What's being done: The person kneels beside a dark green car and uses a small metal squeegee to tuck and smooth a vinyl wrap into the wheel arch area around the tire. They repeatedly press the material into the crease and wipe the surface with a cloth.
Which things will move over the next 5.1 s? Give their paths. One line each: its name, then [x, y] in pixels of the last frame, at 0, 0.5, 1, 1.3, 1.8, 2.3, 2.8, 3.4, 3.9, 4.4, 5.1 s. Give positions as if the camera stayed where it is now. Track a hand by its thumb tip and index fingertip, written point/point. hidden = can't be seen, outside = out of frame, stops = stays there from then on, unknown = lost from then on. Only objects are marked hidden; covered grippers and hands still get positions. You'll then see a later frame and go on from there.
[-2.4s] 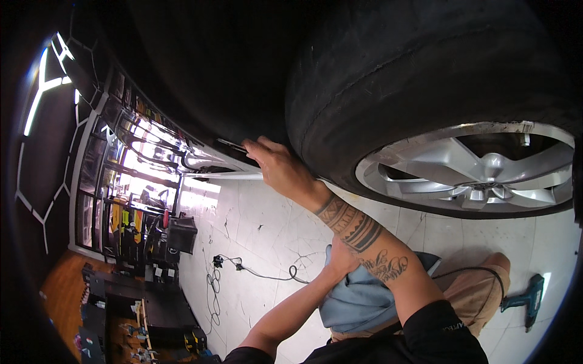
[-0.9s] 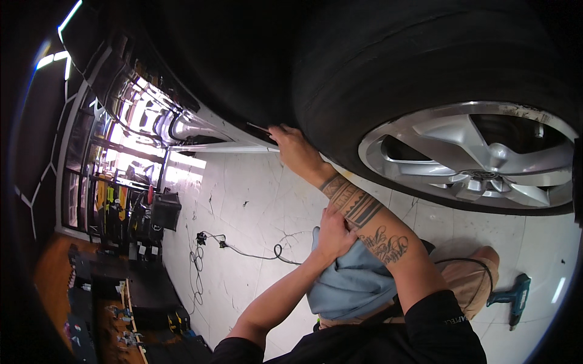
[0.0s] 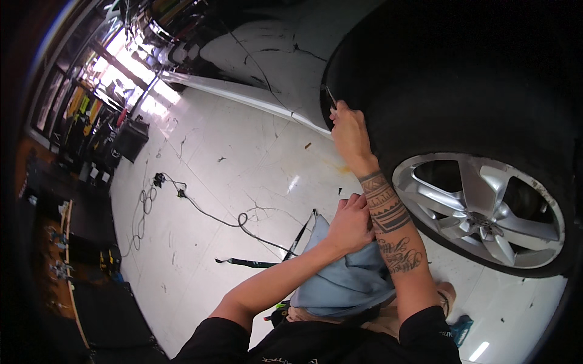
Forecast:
slim metal utility knife: [332, 99] [328, 103] [326, 103] [326, 105] [326, 105] [337, 116] [346, 178] [331, 133] [330, 118] stops
left hand: [376, 225]/[376, 207] [373, 226]/[371, 210] [372, 227]/[372, 209] [375, 228]/[378, 209] [381, 231]/[381, 210] [379, 230]/[380, 212] [320, 127]/[310, 128] [321, 132]/[307, 129] [308, 260]/[297, 252] [318, 267]/[309, 264] [319, 269]/[312, 267]
right hand: [339, 119]/[335, 112] [336, 118]/[332, 114] [330, 115]/[329, 118] [333, 120]/[331, 118] [334, 120]/[333, 117] [335, 127]/[335, 127] [354, 187]/[351, 178] [335, 141]/[335, 131] [333, 127]/[333, 118] stops

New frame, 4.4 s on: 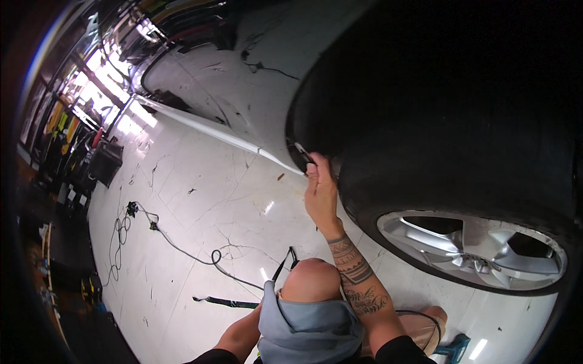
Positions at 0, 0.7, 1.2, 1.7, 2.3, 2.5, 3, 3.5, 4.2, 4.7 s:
slim metal utility knife: [305, 154] [304, 156] [307, 163] [312, 167] [315, 172] [324, 161] [319, 163] [317, 164] [320, 159] [321, 149]
left hand: [300, 304]/[291, 300] [302, 307]/[295, 303] [301, 306]/[294, 302] [299, 305]/[293, 302] [288, 306]/[284, 304] [287, 306]/[282, 304] [284, 306]/[280, 305] [281, 307]/[278, 307] stops
right hand: [310, 166]/[309, 155] [311, 170]/[310, 156] [316, 179]/[314, 165] [321, 185]/[319, 170] [316, 179]/[311, 191] [316, 170]/[313, 167] [309, 165]/[309, 163] [309, 165]/[308, 162] [306, 164]/[309, 164] [311, 158]/[318, 155]

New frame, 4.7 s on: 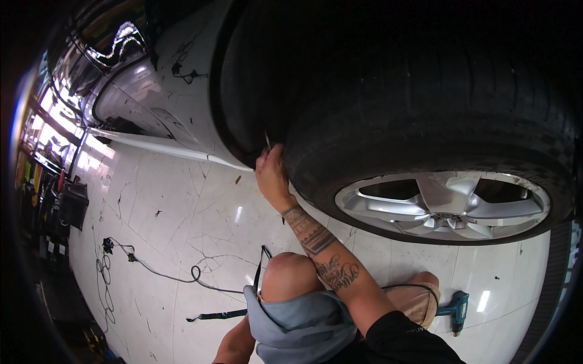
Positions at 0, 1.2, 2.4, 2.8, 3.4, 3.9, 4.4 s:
slim metal utility knife: [268, 143] hidden [525, 276] [481, 288] [397, 295] [402, 290] [444, 288]
dark green vinyl strip: hidden hidden [498, 94] [489, 83] [552, 132] stops

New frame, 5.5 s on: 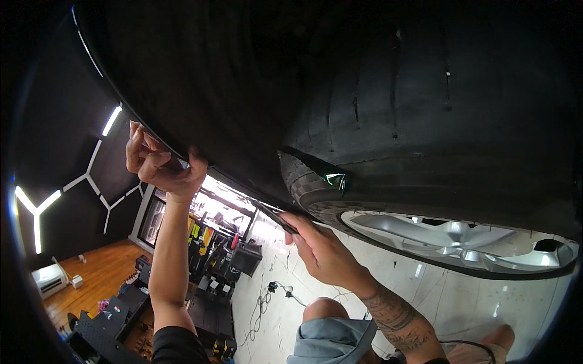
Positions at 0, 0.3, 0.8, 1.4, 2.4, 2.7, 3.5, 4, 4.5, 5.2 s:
slim metal utility knife: [275, 217] [229, 187] [196, 143] [186, 141] [205, 163] [213, 167] [230, 174] [239, 171] hidden hidden
dark green vinyl strip: [314, 165] [314, 165] [314, 165] [314, 165] [314, 165] [314, 165] [314, 165] [314, 165] [314, 165] [297, 123]
left hand: [195, 141]/[159, 155] [197, 149]/[158, 155] [205, 159]/[128, 136] [201, 181]/[131, 142] [189, 180]/[127, 135] [189, 179]/[125, 135] [193, 178]/[129, 134] [223, 166]/[150, 143] [226, 177]/[170, 143] [211, 169]/[191, 149]
right hand: [294, 239]/[283, 215] [244, 207]/[237, 188] [213, 159]/[208, 144] [197, 155]/[192, 144] [226, 171]/[224, 170] [227, 178]/[228, 176] [241, 180]/[246, 182] [242, 178]/[246, 184] [248, 137]/[256, 124] [271, 58]/[263, 54]

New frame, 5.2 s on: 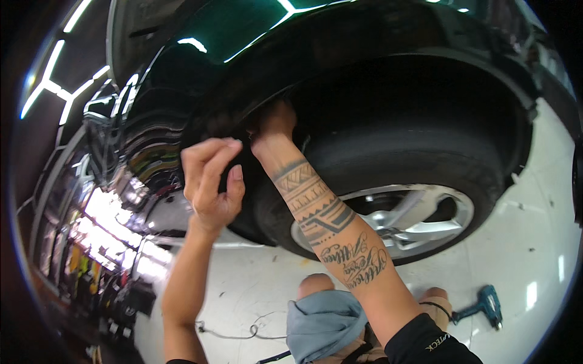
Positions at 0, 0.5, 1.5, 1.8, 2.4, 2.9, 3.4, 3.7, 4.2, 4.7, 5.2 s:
slim metal utility knife: hidden hidden hidden [567, 172] [531, 115] [528, 82] [526, 189] [512, 252] [517, 300] [516, 309] [519, 319]
dark green vinyl strip: [305, 144] [354, 119] [435, 293] [429, 287] [422, 281] [414, 273] [412, 295] hidden hidden hidden hidden
left hand: [236, 165]/[232, 141] [293, 105]/[296, 98] [401, 294]/[399, 294] [410, 289]/[415, 277] [407, 279]/[406, 275] [401, 268]/[401, 256] [405, 283]/[414, 272] [477, 253]/[474, 253] [516, 95]/[508, 94] [516, 86]/[505, 69] [515, 84]/[498, 75]
right hand: [271, 92]/[259, 85] [299, 98]/[292, 92] unknown

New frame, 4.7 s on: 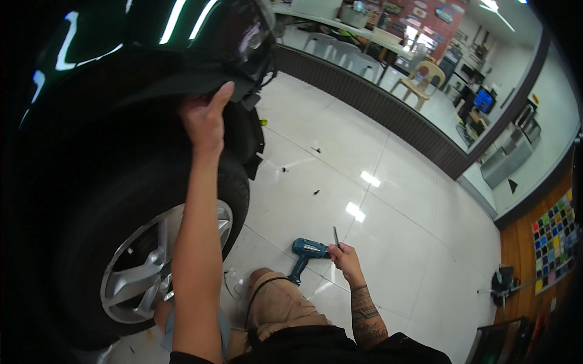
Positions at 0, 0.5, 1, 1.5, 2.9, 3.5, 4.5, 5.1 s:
slim metal utility knife: [337, 240] [348, 243] [353, 246] [349, 247] [330, 245] hidden outside outside
teal heat gun: [308, 250] [308, 250] [308, 250] [308, 250] [308, 250] [308, 250] [293, 271] [313, 361]
left hand: [230, 85]/[218, 74] [225, 86]/[207, 83] [234, 81]/[224, 84] [120, 90]/[127, 97] unknown
right hand: [330, 246]/[330, 253] [343, 248]/[341, 255] [349, 251]/[347, 258] [345, 252]/[344, 259] [327, 247]/[326, 254] [228, 329]/[219, 325] [305, 285]/[308, 279] outside

